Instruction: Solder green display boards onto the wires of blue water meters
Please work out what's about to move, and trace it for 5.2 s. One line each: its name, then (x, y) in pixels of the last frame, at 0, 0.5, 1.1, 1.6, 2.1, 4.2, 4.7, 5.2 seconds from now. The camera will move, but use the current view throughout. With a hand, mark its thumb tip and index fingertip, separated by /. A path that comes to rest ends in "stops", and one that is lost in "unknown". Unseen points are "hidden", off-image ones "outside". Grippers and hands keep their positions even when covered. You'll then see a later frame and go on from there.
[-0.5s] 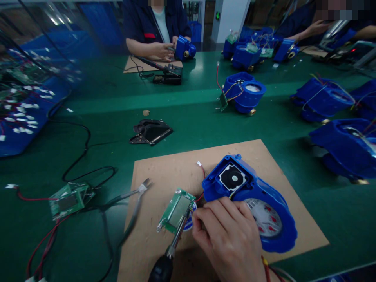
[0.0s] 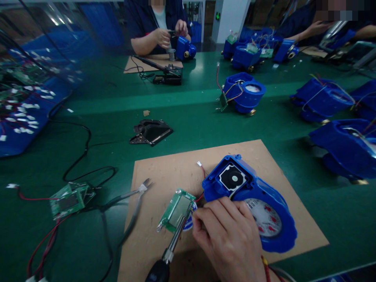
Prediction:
black soldering iron: hidden (150, 209) (159, 210) (160, 215) (159, 215) hidden hidden (123, 192)
right hand: (198, 215)/(200, 223) (199, 214)/(201, 224) (255, 244)/(250, 230) (231, 257)/(227, 253) unknown

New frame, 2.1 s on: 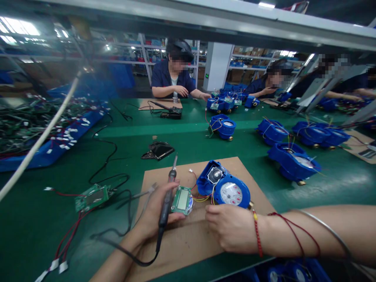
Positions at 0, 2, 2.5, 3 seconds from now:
black soldering iron: (168, 198) hidden hidden (148, 180)

